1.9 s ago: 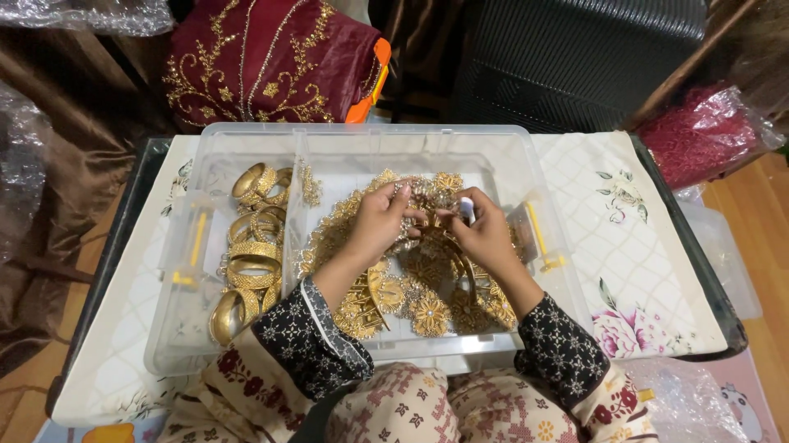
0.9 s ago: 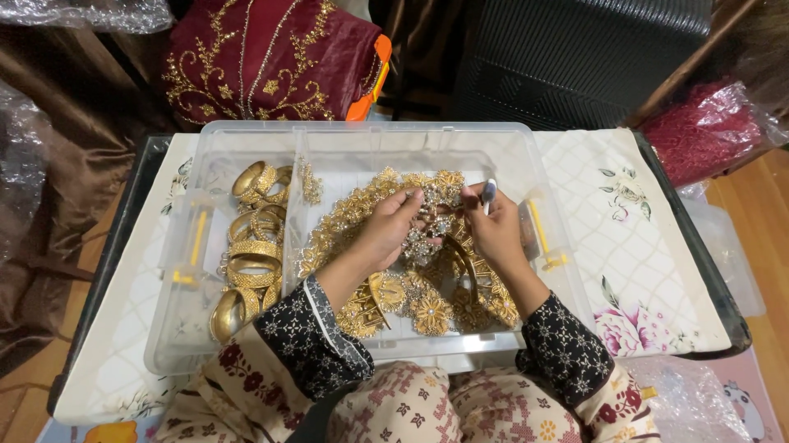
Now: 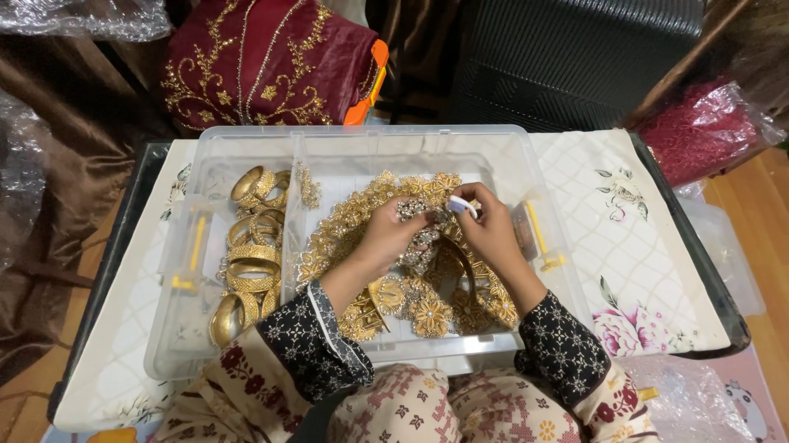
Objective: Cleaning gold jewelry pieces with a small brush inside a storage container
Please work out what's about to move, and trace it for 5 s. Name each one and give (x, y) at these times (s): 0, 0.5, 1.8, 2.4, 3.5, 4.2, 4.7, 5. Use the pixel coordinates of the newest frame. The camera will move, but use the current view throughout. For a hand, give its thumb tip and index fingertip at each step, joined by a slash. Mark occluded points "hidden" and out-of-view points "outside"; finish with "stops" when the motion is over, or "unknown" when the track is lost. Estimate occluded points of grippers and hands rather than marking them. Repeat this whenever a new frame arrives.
silvery stone-studded jewelry piece: (420, 229) (416, 222) (410, 212) (410, 215) (403, 209) stops
left hand: (426, 214)/(414, 201) (423, 212)/(415, 195) (424, 210)/(417, 192) (422, 207)/(416, 190) (414, 198)/(406, 188) (414, 199)/(402, 188) (415, 202)/(407, 191) (415, 203)/(408, 191)
right hand: (456, 210)/(449, 198) (452, 205)/(447, 206) (450, 203)/(451, 197) (459, 206)/(466, 219) stops

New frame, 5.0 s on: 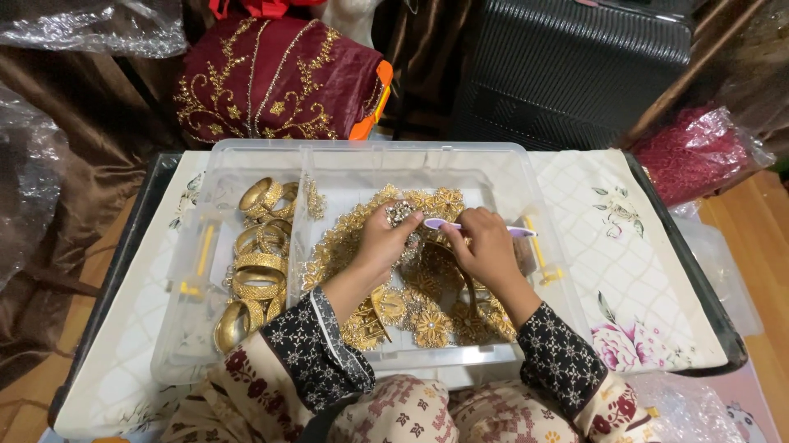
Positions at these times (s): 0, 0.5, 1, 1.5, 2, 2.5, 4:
purple and white toothbrush: (480, 228) (476, 230) (479, 229) (482, 225) (478, 228) (465, 236) (472, 226)
silvery stone-studded jewelry piece: (404, 225) (405, 227) (407, 227) (410, 228) (413, 230) (416, 231) (424, 243)
left hand: (416, 216)/(409, 204) (416, 217)/(411, 207) (418, 218)/(412, 207) (419, 218)/(406, 208) (422, 220)/(409, 209) (422, 218)/(415, 207) (437, 227)/(403, 216)
right hand: (448, 226)/(464, 234) (448, 225)/(461, 237) (450, 223)/(463, 235) (457, 216)/(467, 233) (453, 225)/(463, 235) (440, 234)/(444, 240) (448, 225)/(451, 239)

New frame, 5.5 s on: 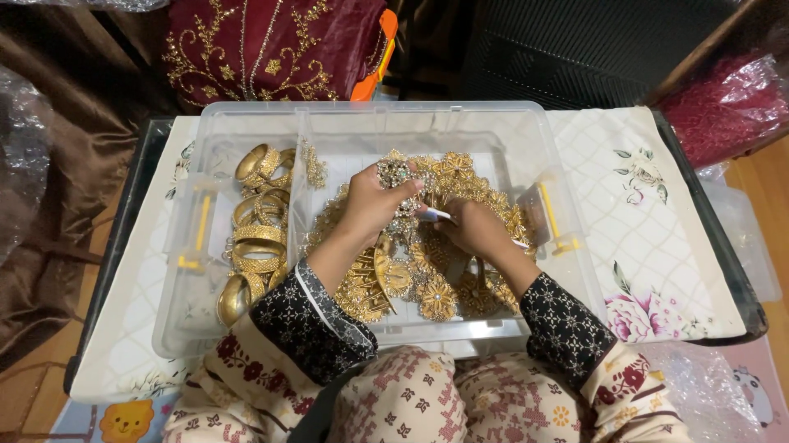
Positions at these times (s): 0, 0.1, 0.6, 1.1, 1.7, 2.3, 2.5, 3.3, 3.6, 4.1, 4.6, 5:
purple and white toothbrush: (471, 228) (471, 232) (467, 217) (484, 194) (484, 207) (503, 191) (499, 194) (505, 189) (505, 192) (511, 188) (495, 196) (492, 195)
silvery stone-studded jewelry piece: (401, 193) (401, 193) (398, 190) (407, 198) (421, 212) (416, 205) (422, 208) stops
left hand: (420, 185)/(410, 171) (420, 186)/(412, 172) (411, 174)/(403, 161) (419, 178)/(406, 172) (435, 192)/(418, 196) (432, 189)/(416, 188) (431, 197)/(416, 191) (437, 190)/(420, 196) (436, 197)/(426, 190) (430, 187)/(412, 179) (440, 201)/(428, 185) (433, 190)/(423, 179)
right hand: (443, 229)/(448, 225) (441, 237)/(445, 232) (445, 226)/(450, 224) (470, 197)/(463, 183) (455, 197)/(466, 218) (466, 179)/(479, 200) (459, 184)/(477, 203) (471, 178)/(484, 198) (465, 187)/(483, 203) (478, 175)/(491, 196) (458, 184)/(476, 203) (464, 177)/(471, 199)

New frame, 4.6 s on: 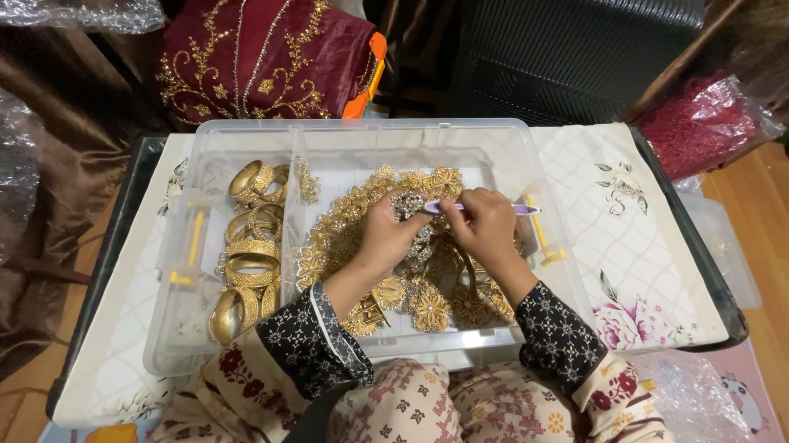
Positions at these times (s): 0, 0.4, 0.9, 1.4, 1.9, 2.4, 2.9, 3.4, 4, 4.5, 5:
purple and white toothbrush: (482, 208) (479, 207) (470, 198) (475, 192) (479, 208) (482, 209) (485, 209) (466, 203) (478, 198) (478, 208) (482, 205)
left hand: (428, 214)/(417, 198) (421, 203)/(411, 192) (430, 213)/(422, 200) (427, 201)/(406, 209) (422, 198)/(398, 206) (426, 205)/(401, 204) (419, 203)/(393, 202) (423, 207)/(409, 211) (412, 201)/(412, 215) (408, 205)/(404, 200) (420, 207)/(415, 214)
right hand: (446, 197)/(464, 215) (452, 189)/(459, 211) (445, 202)/(447, 204) (470, 186)/(461, 186) (450, 198)/(462, 216) (449, 199)/(465, 218) (453, 199)/(466, 210) (438, 208)/(443, 206) (452, 207)/(453, 201) (454, 202)/(455, 204) (450, 199)/(462, 211)

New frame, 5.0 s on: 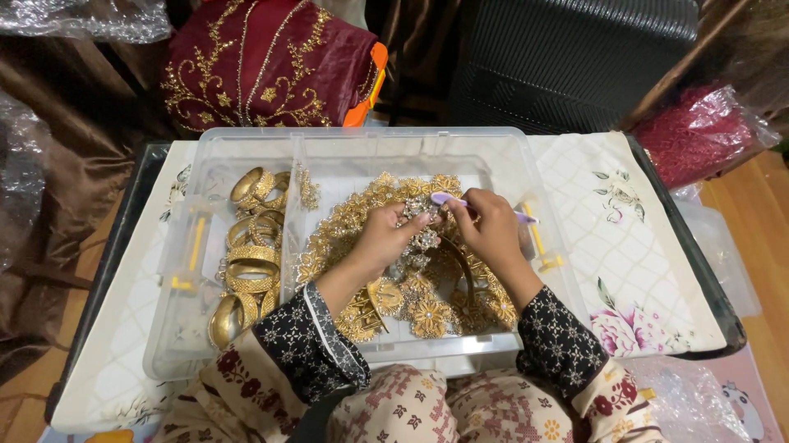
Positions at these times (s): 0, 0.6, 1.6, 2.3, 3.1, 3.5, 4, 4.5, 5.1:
purple and white toothbrush: (483, 208) (488, 210) (487, 209) (474, 217) (488, 212) (498, 210) (501, 206) (485, 210) (490, 207)
left hand: (422, 209)/(417, 216) (423, 210)/(413, 206) (417, 218)/(419, 207) (420, 222)/(422, 222) (440, 224)/(435, 220) (435, 220)/(428, 212) (439, 220)/(430, 218) (431, 223)/(430, 212) (435, 215)/(430, 207)

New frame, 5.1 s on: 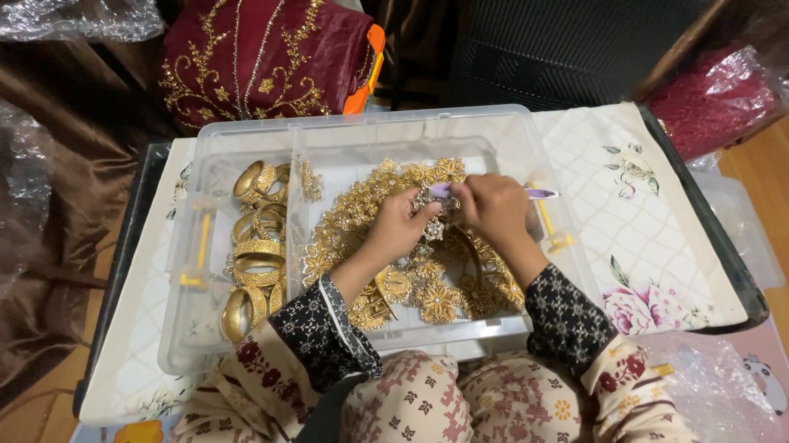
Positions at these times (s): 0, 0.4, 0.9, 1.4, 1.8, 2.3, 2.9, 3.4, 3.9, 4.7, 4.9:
purple and white toothbrush: (493, 192) (505, 188) (494, 193) (499, 192) (491, 195) (497, 185) (494, 187) (473, 201) (471, 212) stops
silvery stone-studded jewelry piece: (432, 214) (431, 205) (426, 210) (421, 210) (421, 213) (421, 214) (420, 212) (412, 198) stops
left hand: (436, 203)/(431, 195) (438, 198)/(429, 199) (435, 197)/(427, 202) (422, 195)/(411, 185) (419, 191)/(402, 181) (417, 191)/(402, 181) (411, 190)/(412, 190) (407, 183)/(411, 186) (406, 185)/(407, 191) (405, 190)/(404, 190) (411, 189)/(406, 186)
right hand: (454, 186)/(475, 201) (470, 170)/(483, 192) (461, 184)/(478, 202) (464, 180)/(480, 199) (455, 188)/(473, 206) (463, 177)/(476, 200) (453, 179)/(468, 194) (427, 211)/(442, 212) (425, 219)/(445, 227) (433, 208)/(450, 222) (432, 210)/(451, 227)

